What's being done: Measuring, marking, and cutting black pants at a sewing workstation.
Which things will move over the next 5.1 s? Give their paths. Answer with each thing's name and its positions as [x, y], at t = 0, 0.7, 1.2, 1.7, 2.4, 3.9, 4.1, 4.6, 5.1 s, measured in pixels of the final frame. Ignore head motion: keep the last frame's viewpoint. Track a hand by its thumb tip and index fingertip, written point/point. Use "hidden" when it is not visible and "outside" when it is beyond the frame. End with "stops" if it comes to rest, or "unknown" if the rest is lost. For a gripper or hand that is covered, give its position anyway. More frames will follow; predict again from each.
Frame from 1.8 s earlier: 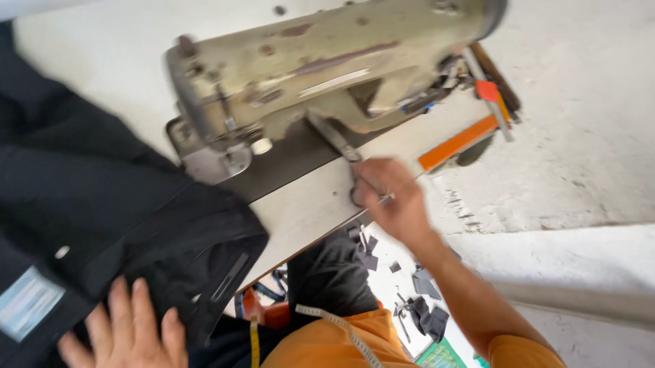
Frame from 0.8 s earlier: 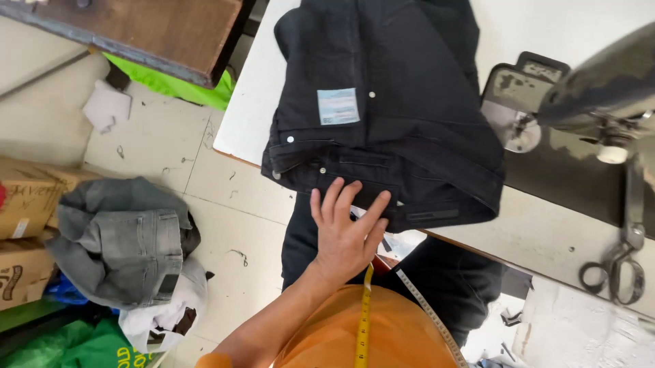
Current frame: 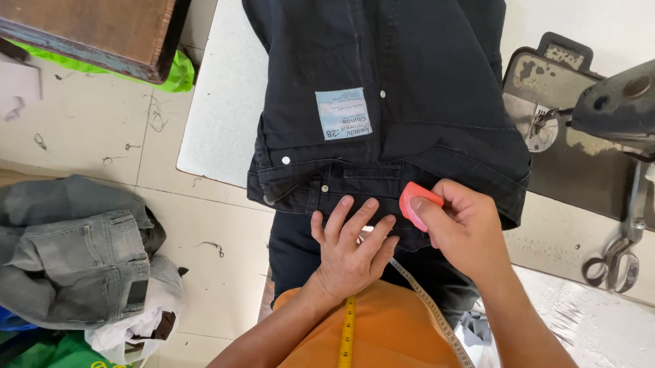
black pants: [384, 112] [384, 112] [384, 113] [384, 115] [386, 113] [394, 115] [401, 115] stops
red tailor's chalk: [419, 203] [512, 223] [620, 343] [559, 327] [489, 309] [574, 264] [638, 312] [505, 301] [508, 296]
left hand: [396, 238]/[396, 218] [397, 242]/[397, 223] [421, 226]/[415, 226] [383, 218]/[380, 213] [393, 209]/[391, 206] [424, 218]/[401, 217] [424, 222]/[411, 215] [402, 214]/[391, 211] [394, 238]/[419, 203]
right hand: [419, 204]/[423, 222] [493, 206]/[480, 222] [502, 258]/[521, 273] [432, 257]/[430, 247] [420, 232]/[423, 237] [532, 220]/[535, 240] [519, 245]/[562, 214] [439, 234]/[434, 235] [435, 226]/[441, 210]

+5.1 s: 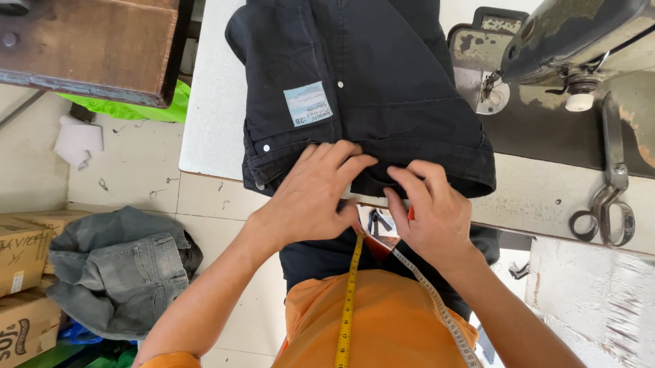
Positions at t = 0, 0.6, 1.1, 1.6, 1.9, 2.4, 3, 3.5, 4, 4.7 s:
black pants: [356, 100] [353, 99] [354, 99] [352, 100] [352, 93] [352, 93] [352, 93] [352, 93] [352, 93] [365, 79]
red tailor's chalk: [411, 214] [434, 231] [440, 230] [481, 200] [434, 183] [399, 173] [390, 173] [618, 192] outside hidden
left hand: [354, 203]/[369, 167] [381, 191]/[392, 161] [414, 229]/[406, 174] [380, 228]/[371, 176] [380, 224]/[371, 175] [374, 220]/[368, 177] [370, 213]/[367, 176] [346, 222]/[339, 197] [344, 189]/[338, 190] [372, 208]/[373, 185]
right hand: [393, 189]/[391, 172] [424, 200]/[419, 183] [428, 195]/[424, 180] [453, 201]/[446, 185] [425, 182]/[417, 171] [390, 165]/[390, 189] [381, 170]/[388, 191] [612, 181]/[598, 191] outside [386, 186]/[376, 177]

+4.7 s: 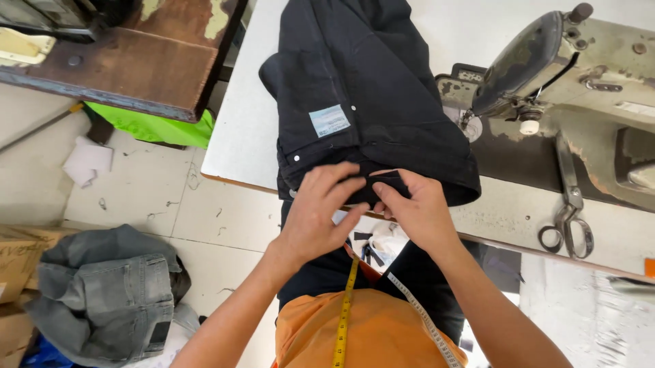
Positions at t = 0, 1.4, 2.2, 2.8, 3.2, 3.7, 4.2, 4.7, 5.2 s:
black pants: [363, 107] [358, 120] [360, 122] [358, 123] [358, 124] [358, 126] stops
metal tailor scissors: [571, 199] [565, 220] [418, 179] [414, 155] [420, 150] [402, 143] [410, 143] [409, 245] [397, 230]
left hand: [366, 200]/[368, 180] [374, 190]/[374, 183] [369, 184]/[367, 184] [375, 193]/[375, 185] [374, 192]/[374, 187] [374, 192]/[374, 182] [374, 187]/[375, 187] [371, 180]/[374, 188] [370, 180]/[374, 188]
right hand: [378, 188]/[370, 182] [536, 252]/[558, 253] [391, 216]/[393, 208] [387, 186]/[390, 194] [400, 188]/[398, 183] [390, 179]/[390, 184] [391, 181]/[394, 189] [394, 290]/[403, 283] [383, 272]/[395, 274]

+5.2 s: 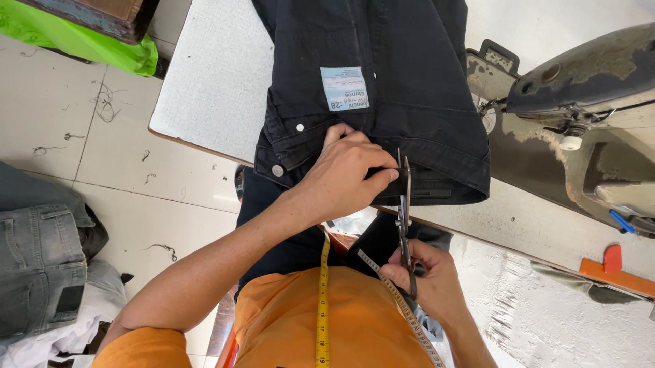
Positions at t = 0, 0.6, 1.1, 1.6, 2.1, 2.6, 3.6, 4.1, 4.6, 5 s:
black pants: [370, 97] [373, 98] [389, 84] [336, 65] [430, 327] [405, 231] [367, 241] [358, 238] [346, 253] [342, 249]
metal tailor scissors: [404, 225] [405, 214] [503, 240] [545, 234] [595, 227] [595, 227] [595, 227] [566, 208] [464, 287] [382, 329]
left hand: [395, 171]/[394, 180] [397, 176]/[397, 178] [453, 175]/[454, 154] [373, 78]/[351, 74] outside [340, 247]/[340, 195] [338, 286]/[327, 292] [339, 255]/[332, 267] [340, 251]/[342, 261] [350, 257]/[349, 272]
right hand: [382, 266]/[392, 268] [382, 252]/[400, 266] [452, 260]/[470, 282] unknown

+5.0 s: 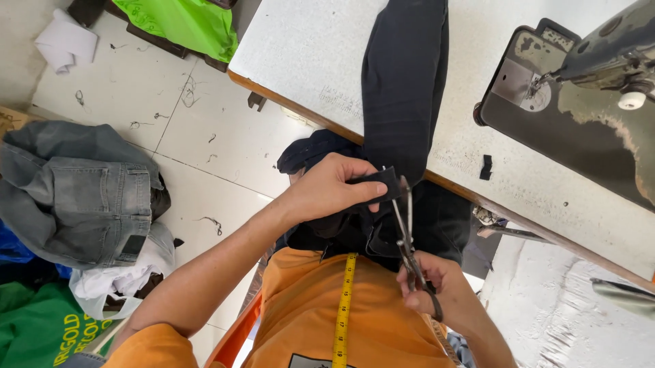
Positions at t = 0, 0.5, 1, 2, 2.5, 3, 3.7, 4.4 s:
black pants: [379, 179] [383, 179] [384, 178] [388, 177] [390, 169] [388, 172] [387, 177] [387, 180]
metal tailor scissors: [407, 248] [402, 235] [403, 240] [630, 188] [629, 205] stops
left hand: [385, 187]/[382, 203] [387, 197]/[380, 214] [389, 195]/[385, 211] [386, 180]/[391, 190] [398, 186]/[394, 184] [403, 209]/[388, 211] [403, 210]/[397, 217] [396, 210]/[398, 224]
right hand: [402, 296]/[401, 284] [388, 286]/[396, 272] [390, 273]/[416, 287] [590, 213]/[602, 221] [404, 202]/[395, 203] [398, 217]/[396, 201] [401, 224]/[399, 204] [399, 223]/[394, 211]

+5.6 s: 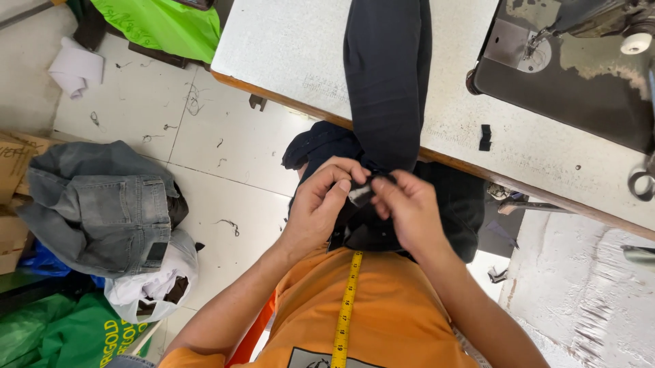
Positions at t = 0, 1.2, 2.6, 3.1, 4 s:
black pants: [374, 164] outside outside outside outside
left hand: [348, 177]/[354, 196] outside [346, 91]/[349, 79] [345, 89]/[346, 83] outside
right hand: [377, 182]/[372, 184] outside [398, 72]/[391, 63] [399, 84]/[391, 77] outside

